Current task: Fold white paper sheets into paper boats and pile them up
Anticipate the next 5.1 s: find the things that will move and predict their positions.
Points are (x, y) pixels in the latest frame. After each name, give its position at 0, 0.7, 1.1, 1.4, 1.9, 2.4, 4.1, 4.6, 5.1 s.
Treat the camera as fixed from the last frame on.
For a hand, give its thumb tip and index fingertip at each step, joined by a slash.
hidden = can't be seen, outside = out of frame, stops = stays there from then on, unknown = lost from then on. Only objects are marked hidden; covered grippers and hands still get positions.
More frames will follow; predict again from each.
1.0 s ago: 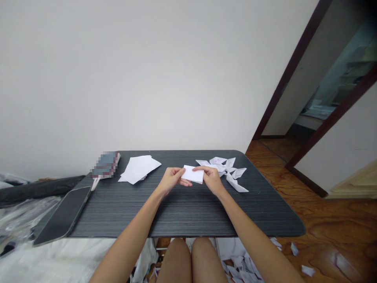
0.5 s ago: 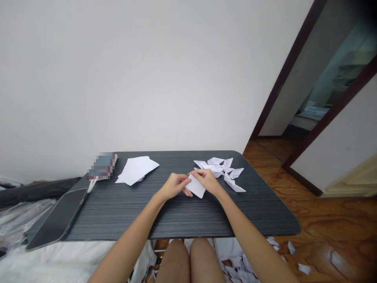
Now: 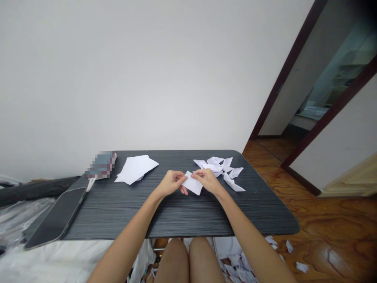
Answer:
white folded paper: (193, 183) (184, 176) (190, 174) (193, 175) (190, 167) (191, 171) (193, 171) (191, 174) (193, 179)
left hand: (190, 177)/(190, 183) (176, 165)/(180, 161) (182, 171)/(185, 167) (185, 176)/(188, 172) (182, 171)/(184, 168) (184, 171)/(186, 172) (183, 173)/(189, 165) (183, 174)/(186, 179) (184, 169)/(190, 176)
right hand: (191, 176)/(191, 180) (190, 172)/(190, 176) (194, 169)/(193, 174) (197, 169)/(195, 173) (192, 175)/(190, 165) (193, 170)/(192, 170) (194, 171)/(193, 169) (196, 171)/(191, 171) (194, 175)/(188, 172)

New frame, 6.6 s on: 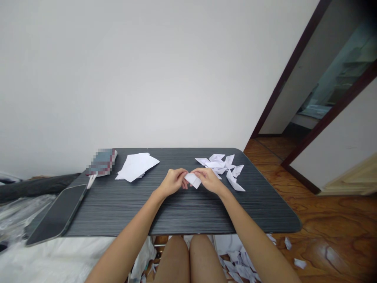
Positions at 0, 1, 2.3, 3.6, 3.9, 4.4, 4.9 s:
white folded paper: (193, 180) (190, 178) (188, 182) (182, 180) (182, 180) (181, 176) (183, 181)
left hand: (189, 174)/(192, 178) (187, 171)/(187, 168) (185, 186)/(189, 182) (173, 185)/(178, 187) (176, 181)/(175, 179) (175, 178)/(177, 179) (177, 184)/(178, 182)
right hand: (194, 174)/(189, 176) (189, 176)/(191, 174) (190, 187)/(184, 184) (196, 188)/(187, 186) (186, 182)/(188, 179) (187, 177)/(185, 177) (189, 181)/(187, 181)

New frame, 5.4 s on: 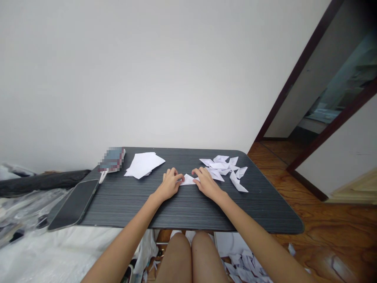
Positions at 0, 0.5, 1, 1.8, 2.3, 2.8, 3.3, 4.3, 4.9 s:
white folded paper: (188, 180) (188, 181) (188, 184) (186, 178) (185, 181) (186, 178) (187, 182) (185, 171) (185, 178)
left hand: (181, 181)/(185, 182) (177, 184)/(180, 186) (177, 181)/(180, 177) (178, 178)/(177, 177) (179, 177)/(180, 179) (178, 176)/(178, 181) (178, 177)/(178, 176) (176, 175)/(177, 172) (175, 177)/(177, 180)
right hand: (195, 180)/(191, 177) (199, 184)/(196, 185) (187, 185)/(188, 177) (190, 181)/(188, 180) (190, 183)/(184, 179) (196, 177)/(192, 170) (195, 179)/(192, 178) (195, 170)/(196, 172) (195, 174)/(197, 179)

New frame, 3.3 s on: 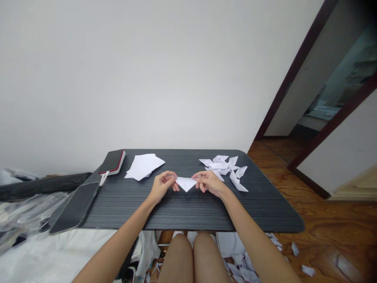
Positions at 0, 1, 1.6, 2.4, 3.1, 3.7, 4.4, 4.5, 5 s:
white folded paper: (186, 183) (184, 171) (184, 179) (183, 174) (170, 169) (183, 168) (191, 171) stops
left hand: (177, 178)/(177, 177) (176, 175)/(176, 173) (174, 178)/(176, 181) (190, 182)/(189, 185) (175, 172)/(169, 166) (184, 165)/(185, 160) (192, 168)/(194, 160) stops
right hand: (195, 179)/(192, 179) (194, 170)/(196, 173) (194, 175)/(196, 179) (190, 177)/(191, 173) (186, 172)/(183, 175) (187, 166)/(185, 167) (192, 169)/(190, 175) (192, 170)/(190, 175) (195, 168)/(192, 171)

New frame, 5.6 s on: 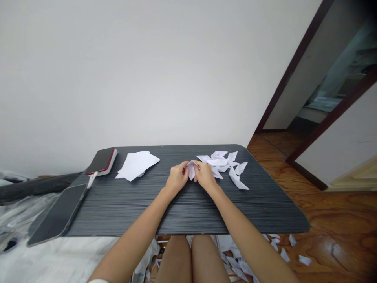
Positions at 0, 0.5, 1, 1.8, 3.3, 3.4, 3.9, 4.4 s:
white folded paper: (191, 170) (187, 164) (187, 164) (187, 163) (190, 165) (189, 165) (190, 166) (188, 173)
left hand: (188, 168)/(192, 163) (184, 163)/(186, 161) (189, 168)/(183, 156) (188, 168)/(183, 157) (186, 168)/(189, 164) (185, 167)/(188, 163) (184, 166)/(185, 165) (188, 168)/(190, 165)
right hand: (192, 165)/(188, 164) (193, 165)/(187, 162) (193, 164)/(192, 165) (193, 166)/(193, 166) (195, 167)/(191, 161) (195, 166)/(193, 163) (194, 164)/(199, 164) (191, 168)/(190, 161)

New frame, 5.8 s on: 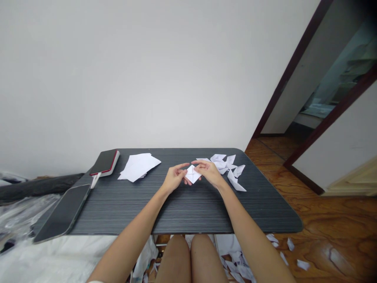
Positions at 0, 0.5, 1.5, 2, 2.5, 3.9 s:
white folded paper: (193, 175) (192, 173) (191, 171) (188, 166) stops
left hand: (190, 170)/(191, 165) (189, 174)/(191, 173) (189, 172)/(191, 173) (186, 167)/(187, 168) (190, 173)/(189, 168) (190, 172)/(190, 174)
right hand: (194, 169)/(191, 164) (197, 166)/(193, 171) (191, 177)/(189, 175) (192, 177)/(189, 166) (192, 170)/(193, 170) (191, 172)/(194, 176)

